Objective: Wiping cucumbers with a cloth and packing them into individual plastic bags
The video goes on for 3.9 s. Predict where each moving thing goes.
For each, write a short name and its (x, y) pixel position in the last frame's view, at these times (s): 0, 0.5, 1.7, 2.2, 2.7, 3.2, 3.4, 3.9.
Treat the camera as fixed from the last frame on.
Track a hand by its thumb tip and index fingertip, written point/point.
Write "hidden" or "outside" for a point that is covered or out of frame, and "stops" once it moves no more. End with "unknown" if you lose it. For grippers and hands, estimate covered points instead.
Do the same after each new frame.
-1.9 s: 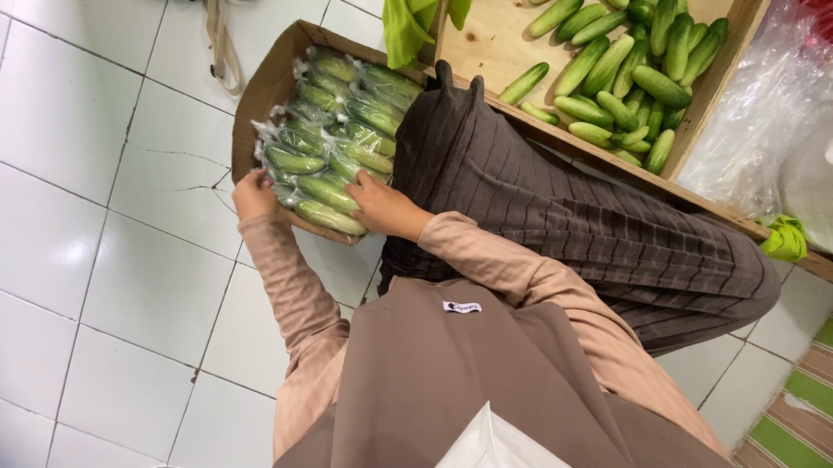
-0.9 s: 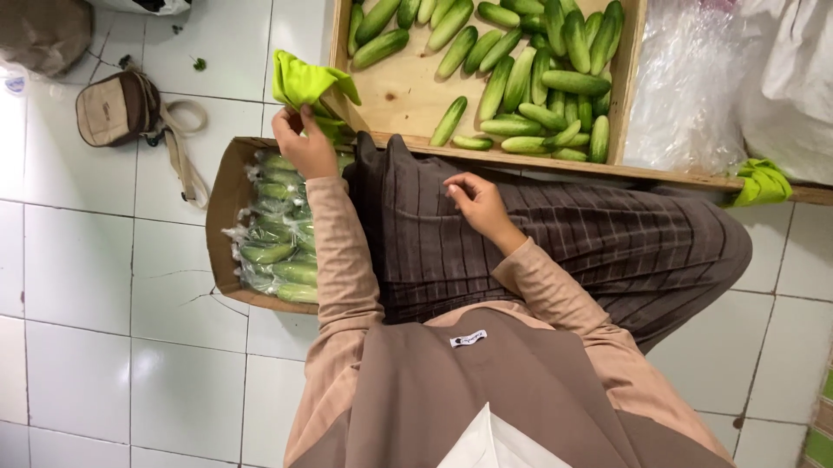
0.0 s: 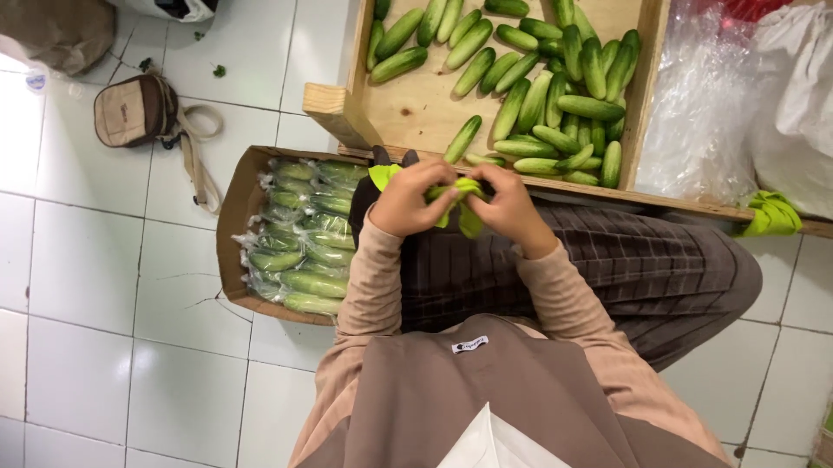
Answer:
lime green cloth: (449, 195) (512, 192) (568, 160) (560, 146) (571, 150) (533, 170) (526, 180) (553, 148)
pale-tipped green cucumber: (462, 139) (469, 128) (535, 148) (529, 172) (533, 174) (505, 156) (511, 158) (504, 164)
left hand: (457, 191)/(452, 187) (474, 152)/(473, 149) (529, 138)/(545, 131) (512, 193)/(533, 153) (534, 186)/(529, 149) (500, 161)/(506, 129) (501, 153)/(518, 126) (492, 151)/(498, 135)
right hand: (465, 193)/(462, 182) (522, 184)/(524, 195) (559, 186)/(538, 183) (520, 180)/(564, 151) (600, 136)/(570, 140) (504, 176)/(512, 162) (508, 177)/(510, 188) (512, 175)/(529, 145)

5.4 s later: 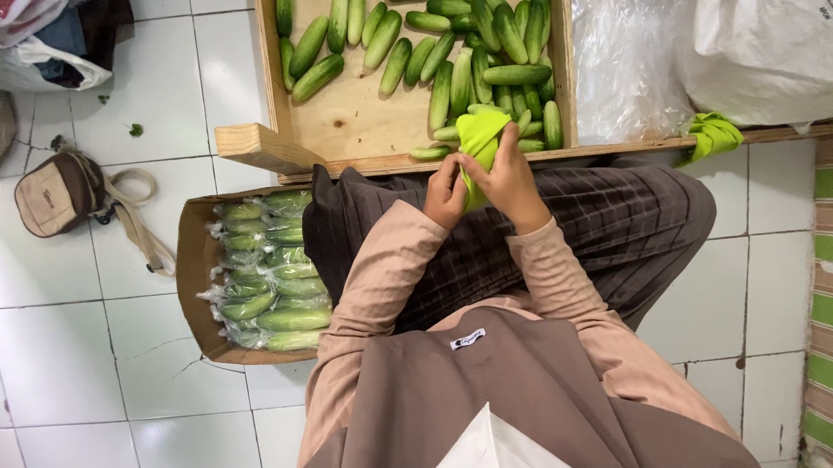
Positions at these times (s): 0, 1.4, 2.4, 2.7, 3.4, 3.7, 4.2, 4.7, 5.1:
lime green cloth: (479, 140) (440, 134) (443, 148) (452, 162) (248, 143) (267, 154) (255, 149) stops
pale-tipped green cucumber: (469, 166) hidden (421, 148) (395, 148) (241, 209) (249, 186) (345, 194) (519, 175) (549, 176)
left hand: (459, 172)/(469, 158) (427, 150)/(434, 125) (406, 132)/(408, 140) (355, 133)/(370, 127) (245, 184)/(233, 196) (253, 166)/(243, 173) (337, 173)/(337, 175) (504, 145)/(504, 133) (566, 133)/(569, 122)
right hand: (459, 157)/(504, 122) (447, 169)/(439, 135) (441, 179)/(434, 160) (449, 177)/(444, 169) (227, 132)/(196, 96) (221, 112)/(247, 108) (371, 203)/(355, 167) (512, 189)/(519, 172) (544, 182)/(547, 177)

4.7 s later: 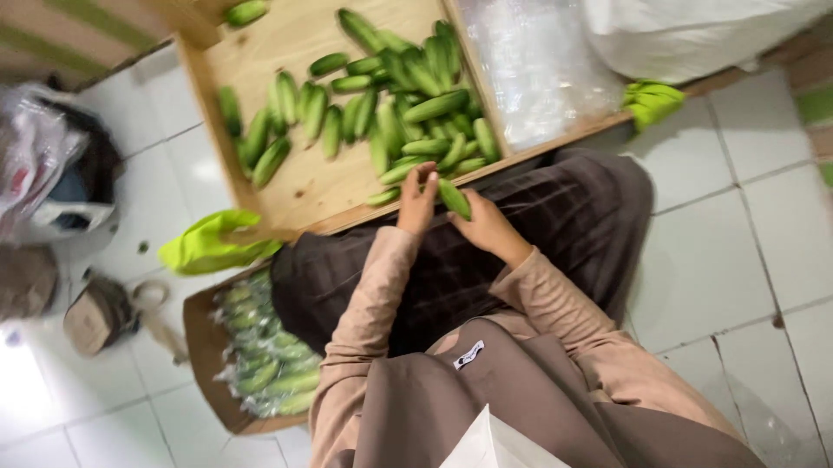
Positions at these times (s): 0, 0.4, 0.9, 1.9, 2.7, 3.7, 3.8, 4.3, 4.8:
pale-tipped green cucumber: (453, 199) (489, 189) (501, 181) (532, 161) (468, 204) (417, 227) (414, 220) (404, 227) (402, 241)
small clear plastic bag: hidden hidden hidden (495, 194) (397, 213) (409, 216) (410, 211) (398, 228) (398, 237)
left hand: (434, 174)/(433, 164) (504, 140)/(504, 129) (514, 143)/(504, 124) (483, 223)/(487, 216) (403, 196)/(393, 195) (428, 222)/(417, 210) (429, 221)/(420, 198) (389, 205)/(409, 201) (385, 207)/(410, 204)
right hand: (448, 215)/(454, 195) (483, 197)/(490, 190) (480, 201)/(484, 194) (494, 168)/(508, 166) (475, 213)/(465, 184) (422, 235)/(415, 214) (414, 230)/(411, 202) (380, 239)/(383, 217) (393, 226)/(391, 228)

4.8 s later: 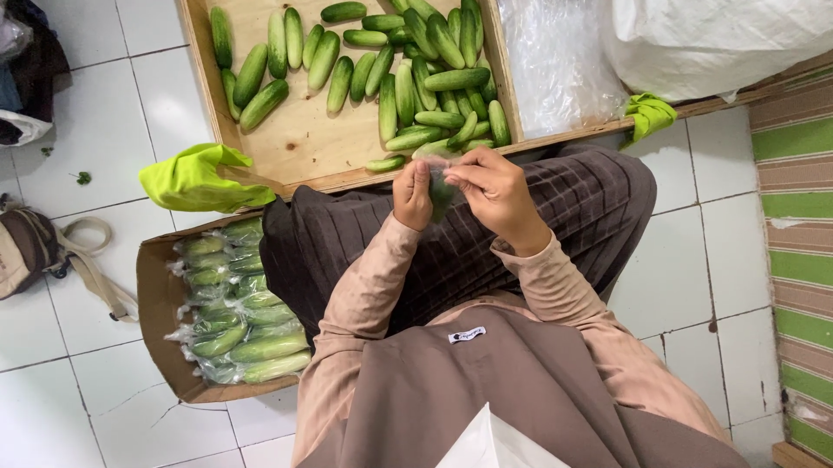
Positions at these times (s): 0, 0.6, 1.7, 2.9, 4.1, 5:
pale-tipped green cucumber: (440, 195) (447, 216) (442, 230) hidden hidden (517, 193)
small clear plastic bag: (437, 190) (451, 194) (444, 201) (472, 209) (537, 205) (514, 194)
left hand: (419, 160)/(445, 161) (468, 191)/(455, 214) (444, 177)/(441, 212) (470, 217)/(463, 224) (541, 219)/(534, 214) (481, 138)/(477, 144)
right hand: (447, 172)/(443, 175) (521, 132)/(518, 130) (480, 173)/(473, 134) (483, 203)/(480, 206) (513, 198)/(511, 187) (470, 170)/(481, 174)

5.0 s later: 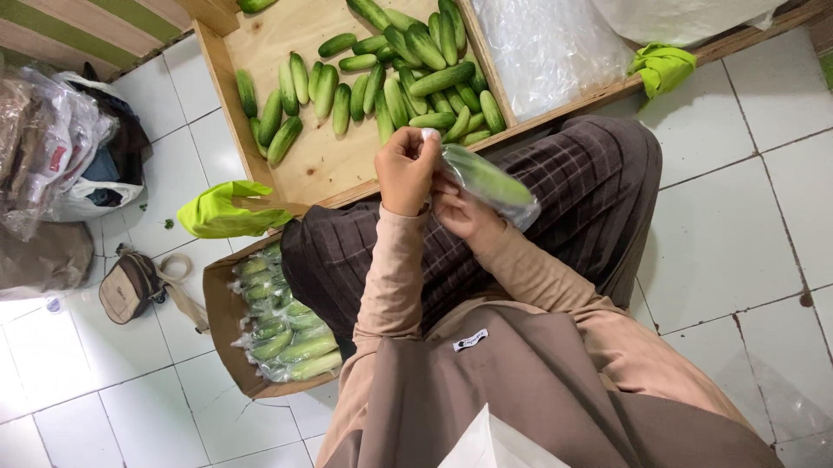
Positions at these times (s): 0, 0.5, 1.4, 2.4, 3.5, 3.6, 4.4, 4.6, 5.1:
pale-tipped green cucumber: (489, 181) (461, 154) (456, 172) (440, 214) (436, 234) (435, 237) (443, 241) (447, 229) (388, 229)
small clear plastic bag: (487, 182) (458, 151) (454, 170) (447, 206) (435, 230) (433, 233) (444, 235) (448, 223) (382, 234)
left hand: (433, 135)/(431, 141) (441, 143)/(435, 146) (450, 170)/(456, 171) (462, 203)/(459, 197) (434, 195)/(435, 189) (430, 199)/(427, 193) (449, 217)/(450, 207) (455, 206)/(453, 191) (350, 199)/(347, 185)
right hand: (447, 166)/(457, 168) (438, 165)/(441, 164) (463, 174)/(461, 180) (454, 200)/(455, 188) (438, 205)/(443, 207) (440, 207)/(440, 208) (452, 196)/(457, 204) (456, 184)/(460, 194) (393, 227)/(383, 217)

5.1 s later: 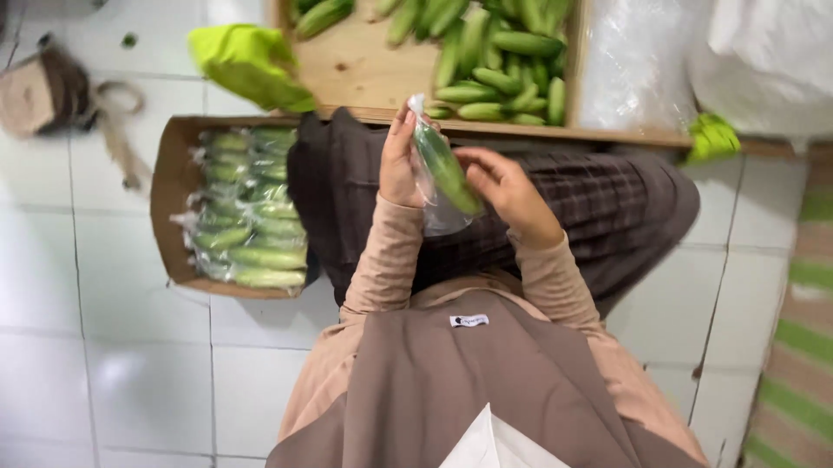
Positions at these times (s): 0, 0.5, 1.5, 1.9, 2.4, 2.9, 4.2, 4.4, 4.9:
lime green cloth: (247, 65) (247, 65) (247, 65) (247, 65) (248, 61) (361, 161) (490, 168) stops
pale-tipped green cucumber: (446, 169) (291, 210) (286, 254) (271, 232) (271, 232) (271, 232) hidden hidden hidden
small clear plastic bag: (441, 172) (285, 216) (281, 255) (268, 231) (268, 231) (268, 231) hidden hidden hidden
green cucumber: outside outside outside outside outside outside outside outside (350, 13)
dark green cucumber: (323, 16) (323, 16) (323, 16) (323, 16) (323, 16) (323, 16) (323, 16) (323, 16) (362, 27)
left hand: (414, 118)/(416, 101) (245, 197)/(238, 188) (279, 238)/(273, 241) (261, 229)/(266, 231) (290, 193)/(296, 194) (351, 151)/(328, 126) (341, 19)/outside (343, 24)/outside outside/(336, 15)
right hand: (464, 170)/(451, 154) (306, 235)/(290, 206) (296, 236)/(287, 226) (266, 127)/(262, 101) (266, 68)/(278, 77) (391, 167)/(393, 152) (507, 144)/(500, 134) stops

